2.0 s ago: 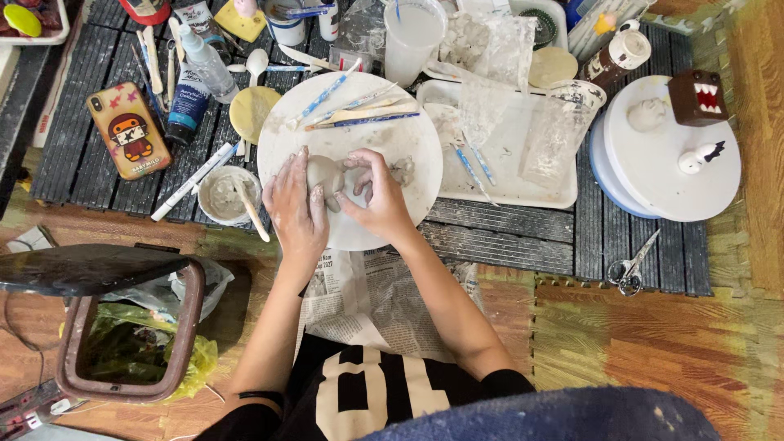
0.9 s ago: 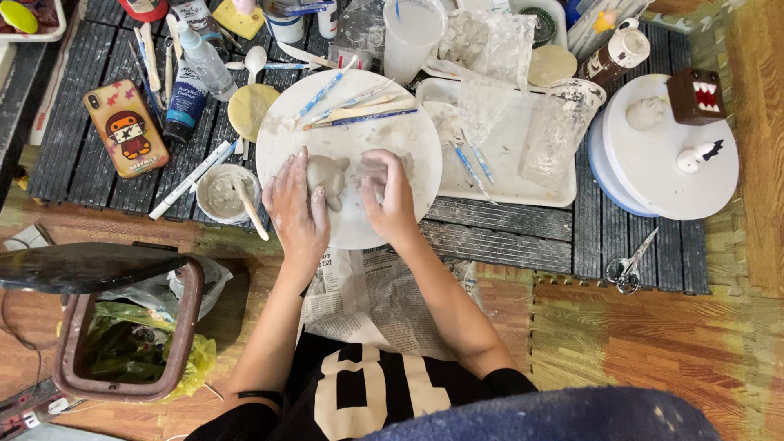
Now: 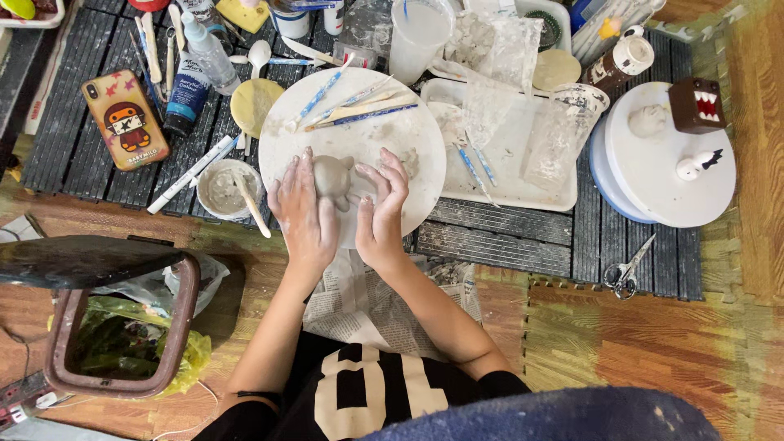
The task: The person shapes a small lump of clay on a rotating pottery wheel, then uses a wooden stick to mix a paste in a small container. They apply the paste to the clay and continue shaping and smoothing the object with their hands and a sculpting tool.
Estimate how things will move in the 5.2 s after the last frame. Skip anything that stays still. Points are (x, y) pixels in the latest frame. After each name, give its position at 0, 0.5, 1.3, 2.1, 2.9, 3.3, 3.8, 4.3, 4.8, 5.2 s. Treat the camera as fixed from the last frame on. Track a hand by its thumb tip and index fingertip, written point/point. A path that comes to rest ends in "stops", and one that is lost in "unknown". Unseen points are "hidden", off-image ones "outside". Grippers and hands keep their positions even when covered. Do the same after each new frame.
blue and white sculpting tool: (358, 97) (358, 97) (358, 97) (358, 97) (358, 97) (358, 97) (370, 121) (383, 147) (396, 174) (453, 207)
left hand: (329, 196)/(304, 151) (359, 211)/(308, 162) (344, 215)/(310, 167) (347, 214)/(312, 168) (363, 216)/(313, 159) (367, 221)/(311, 164) (306, 125)/(308, 106) (311, 132)/(304, 128) (373, 214)/(375, 201) (365, 236)/(306, 197)
right hand: (365, 196)/(383, 164) (368, 192)/(387, 157) (341, 211)/(352, 155) (346, 211)/(367, 159) (402, 183)/(406, 166) (403, 176)/(405, 151) (395, 167)/(409, 143) (383, 155)/(390, 137) (391, 196)/(399, 180) (416, 203)/(420, 200)

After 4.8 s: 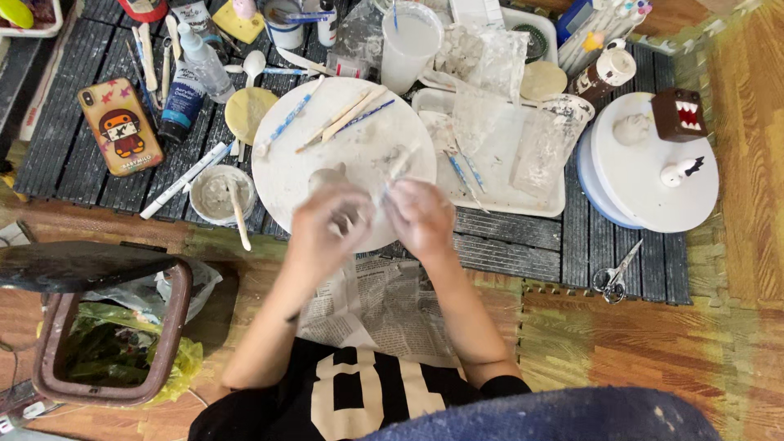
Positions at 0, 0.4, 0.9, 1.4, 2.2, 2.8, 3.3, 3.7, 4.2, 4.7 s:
blue and white sculpting tool: (392, 178) (448, 209) (396, 185) (373, 166) (362, 165) (368, 164) (382, 157) (380, 153) (366, 185) (358, 199)
left hand: (368, 217)/(370, 204) (360, 238)/(302, 200) (359, 221)/(306, 169) (361, 216)/(306, 173) (360, 216)/(307, 171) (357, 218)/(307, 172) (358, 224)/(307, 174) (360, 222)/(308, 173) (362, 218)/(307, 179) (357, 219)/(307, 181)
right hand: (386, 198)/(394, 184) (411, 205)/(414, 202) (376, 199)/(374, 199) (359, 189)/(357, 189) (350, 192)/(352, 189) (358, 190)/(359, 187) (371, 178)/(368, 181) (368, 176)/(365, 179) (352, 208)/(354, 201) (344, 215)/(348, 207)

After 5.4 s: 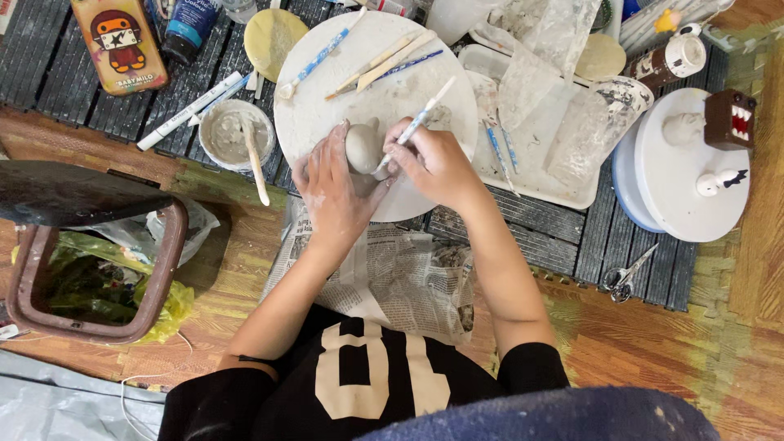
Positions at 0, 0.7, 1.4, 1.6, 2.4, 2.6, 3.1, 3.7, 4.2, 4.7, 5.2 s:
grey clay figurine: (363, 148) (365, 149) (348, 96) (358, 68) (401, 67) (404, 67) (408, 69) (406, 68) (391, 65) stops
white round pottery turntable: (376, 118) (376, 118) (382, 112) (387, 108) (377, 92) stops
blue and white sculpting tool: (416, 123) (427, 117) (474, 121) (479, 110) (462, 77) (453, 76) (444, 70) (452, 69) (450, 70) (446, 64) (443, 64)
left hand: (394, 179)/(343, 126) (395, 180)/(342, 127) (375, 126)/(327, 67) (364, 66)/(351, 26) (390, 120)/(399, 28) (391, 120)/(407, 26) (399, 124)/(402, 29) (401, 122)/(399, 27) (381, 103)/(379, 28) stops
right hand: (391, 149)/(391, 147) (403, 134)/(402, 138) (445, 123)/(445, 116) (445, 110)/(448, 104) (431, 88)/(436, 87) (422, 87)/(431, 84) (416, 79)/(424, 75) (423, 82)/(428, 80) (420, 86)/(424, 79) (416, 79)/(418, 74) (412, 78)/(415, 72)

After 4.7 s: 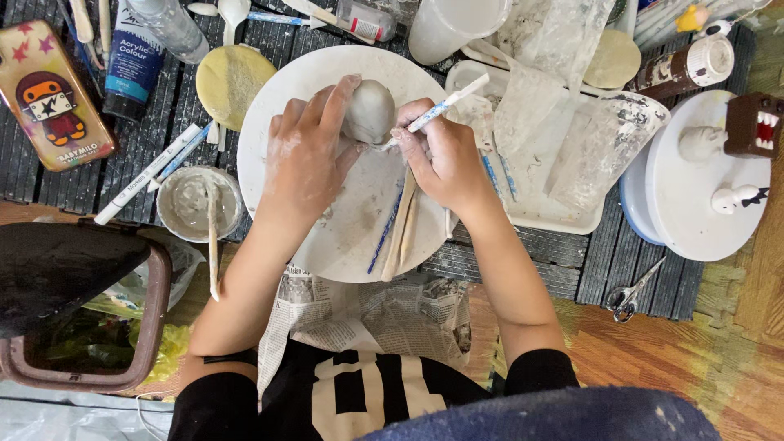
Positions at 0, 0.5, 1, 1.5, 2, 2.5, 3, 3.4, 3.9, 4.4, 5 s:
grey clay figurine: (369, 113) (369, 112) (368, 112) (367, 112) (356, 113) (352, 117) (351, 116) (352, 117) (352, 115) (345, 115) (345, 115)
blue and white sculpting tool: (435, 111) (430, 112) (426, 99) (427, 96) (464, 137) (438, 130) (442, 118) (443, 115) (461, 106) (472, 139) (436, 136)
left hand: (358, 153)/(351, 76) (359, 153)/(352, 77) (358, 154)/(351, 78) (359, 154)/(352, 80) (358, 156)/(335, 79) (355, 158)/(336, 76) (354, 156)/(337, 77) (356, 156)/(337, 79) (355, 156)/(338, 77) (376, 186)/(380, 169) (340, 234)/(334, 204)
right hand: (399, 131)/(402, 123) (395, 129)/(398, 121) (395, 121)/(398, 113) (395, 118)/(398, 112) (426, 146)/(430, 134) (406, 140)/(408, 131) (411, 128)/(409, 122) (414, 126)/(410, 120) (424, 117)/(420, 112) (430, 154)/(428, 148) (404, 148)/(408, 137)

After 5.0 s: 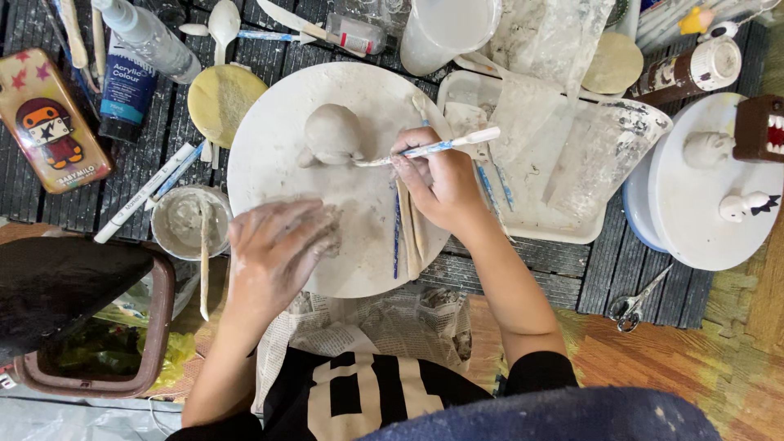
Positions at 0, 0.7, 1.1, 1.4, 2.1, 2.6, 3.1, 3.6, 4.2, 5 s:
blue and white sculpting tool: (429, 148) (427, 137) (436, 131) (446, 151) (425, 158) (410, 144) (406, 139) (401, 131) (406, 162) (422, 156)
left hand: (334, 248)/(327, 219) (342, 177)/(325, 112) (343, 178)/(326, 111) (358, 198)/(324, 136) (318, 240)/(315, 227) (344, 172)/(326, 94) stops
right hand: (397, 161)/(401, 150) (397, 148)/(397, 139) (400, 141)/(396, 133) (404, 165)/(403, 159) (386, 171)/(393, 160) (376, 158)/(381, 146) (373, 155)/(381, 143) (372, 146)/(376, 134) (376, 168)/(380, 156) (393, 159)/(393, 148)

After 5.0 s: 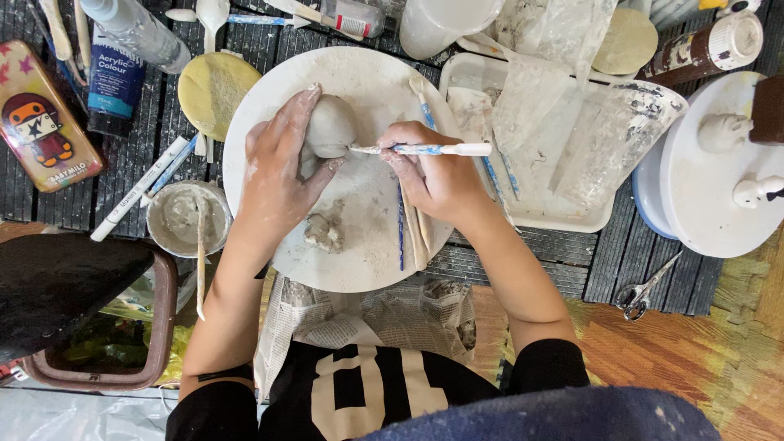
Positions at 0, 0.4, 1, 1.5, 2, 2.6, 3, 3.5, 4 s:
blue and white sculpting tool: (420, 149) (422, 155) (429, 183) (413, 196) (399, 204) (415, 196) (404, 216) (446, 202) (486, 150)
left hand: (338, 165)/(314, 92) (339, 165)/(311, 91) (356, 193)/(341, 156) (319, 186)/(307, 165) (329, 166)/(304, 100) (332, 168)/(304, 99) (337, 165)/(297, 94) (337, 212)/(330, 207) (319, 255)/(333, 224)
right hand: (390, 153)/(389, 142) (390, 157)/(391, 145) (389, 183)/(389, 169) (380, 175)/(387, 168) (375, 190)/(375, 175) (390, 179)/(393, 171) (375, 196)/(378, 189) (411, 198)/(410, 191) (457, 170)/(459, 167)

